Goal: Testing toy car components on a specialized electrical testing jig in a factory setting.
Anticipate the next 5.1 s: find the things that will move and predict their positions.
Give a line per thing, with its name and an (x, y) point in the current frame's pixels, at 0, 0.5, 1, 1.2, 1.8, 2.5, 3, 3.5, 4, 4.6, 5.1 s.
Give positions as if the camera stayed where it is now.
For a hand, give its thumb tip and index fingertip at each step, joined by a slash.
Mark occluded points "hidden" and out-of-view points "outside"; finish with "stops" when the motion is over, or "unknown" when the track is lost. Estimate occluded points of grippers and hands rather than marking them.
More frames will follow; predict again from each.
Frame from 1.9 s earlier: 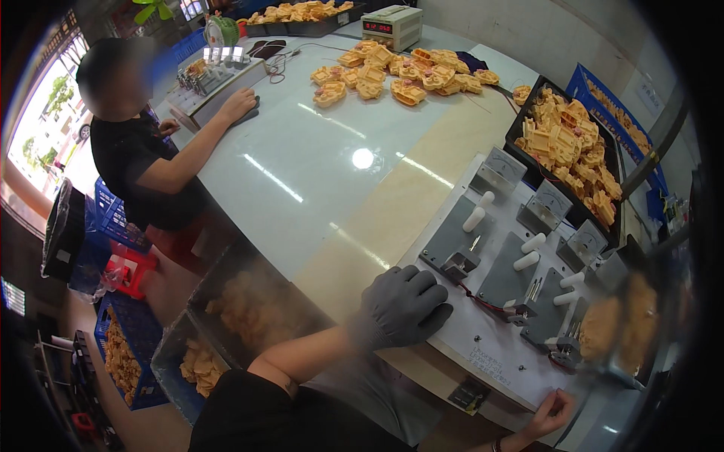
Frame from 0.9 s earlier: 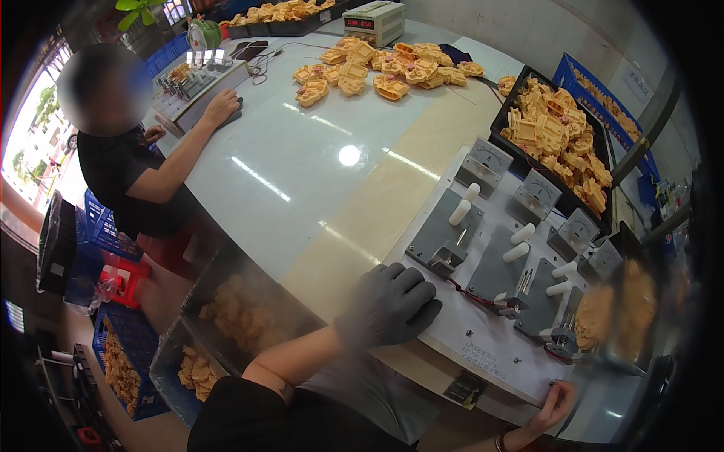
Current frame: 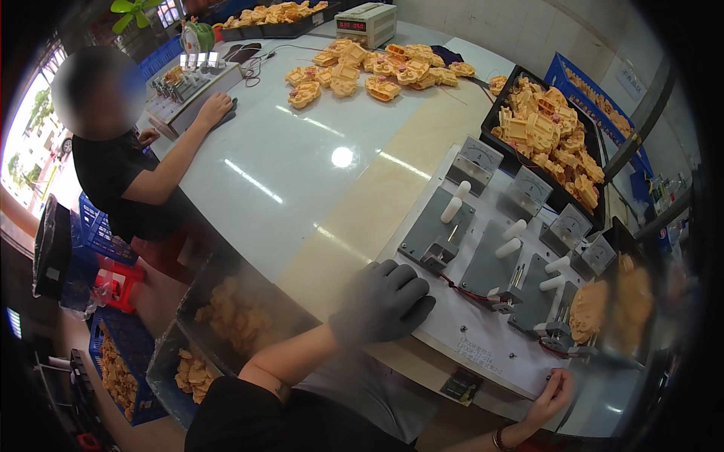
yellow plastic toy car gearbox: (587, 312) (587, 312) (583, 318) (572, 309) (650, 286) hidden hidden hidden hidden hidden hidden
yellow plastic toy car gearbox: (303, 95) (303, 95) (303, 95) (303, 95) (303, 95) (303, 95) (303, 95) (303, 95) (303, 95) (305, 82) (301, 139)
left hand: (423, 299)/(415, 297) (430, 313)/(432, 305) (584, 318)/(601, 331) (575, 299)/(579, 306) (652, 285)/(678, 265) (334, 103)/(330, 90) (291, 118)/(278, 112) (303, 101)/(287, 83) (296, 91)/(281, 83) (306, 89)/(291, 75) (306, 128)/(289, 134)
right hand: (558, 373)/(556, 372) (560, 373)/(576, 362) (550, 379)/(571, 366) stops

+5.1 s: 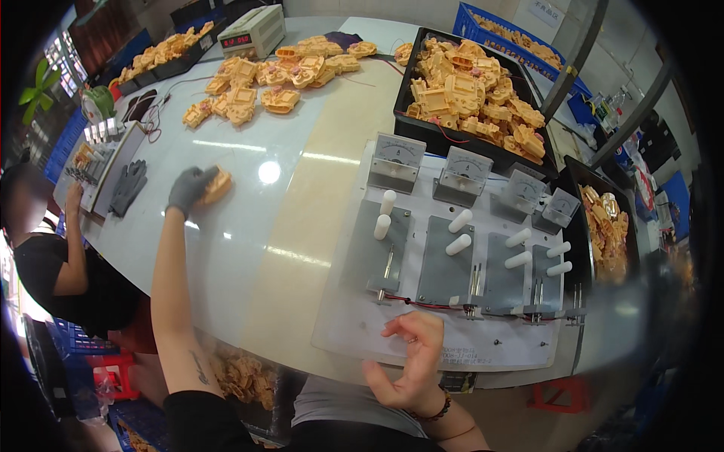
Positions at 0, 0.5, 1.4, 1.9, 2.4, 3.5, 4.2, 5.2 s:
yellow plastic toy car gearbox: (213, 186) (287, 217) (401, 236) (386, 227) stops
yellow plastic toy car gearbox: (241, 106) (241, 106) (241, 106) (240, 99) (251, 135) (445, 210) (466, 249) (464, 245)
yellow plastic toy car gearbox: (281, 101) (281, 101) (281, 101) (281, 101) (281, 101) (281, 101) (281, 101) (282, 138)
left hand: (216, 169)/(204, 180) (272, 187)/(277, 176) (410, 220)/(399, 169) (264, 121)/(249, 90) (264, 148)/(246, 128) (410, 226)/(436, 156) (479, 249)/(460, 205) (299, 149)/(279, 126)
right hand: (368, 360)/(401, 319) (353, 350)/(379, 290) (353, 370)/(365, 309) (433, 366)/(454, 340) (432, 370)/(445, 345) (438, 347)/(448, 323) (433, 347)/(452, 313) (488, 354)/(505, 337)

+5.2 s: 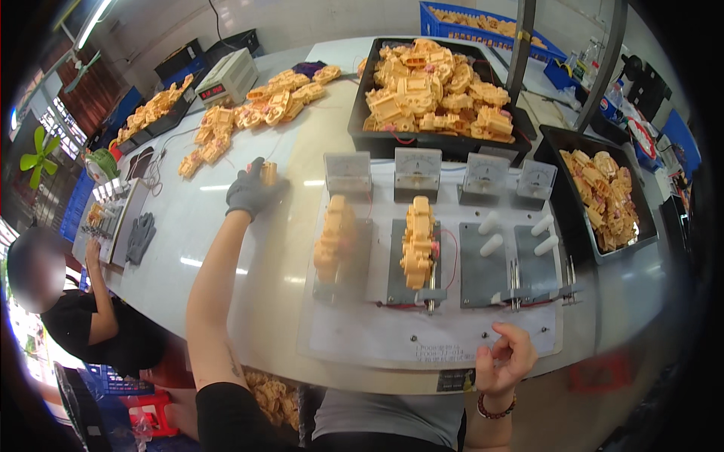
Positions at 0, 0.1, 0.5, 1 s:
yellow plastic toy car gearbox: (265, 174) (258, 202) (221, 252) (283, 295)
left hand: (280, 181)/(260, 164) (276, 212)/(256, 187) (214, 258)/(223, 244) (293, 310)/(286, 254)
right hand: (480, 348)/(496, 328) (481, 348)/(495, 330) (499, 340)/(529, 302) (488, 323)/(514, 289)

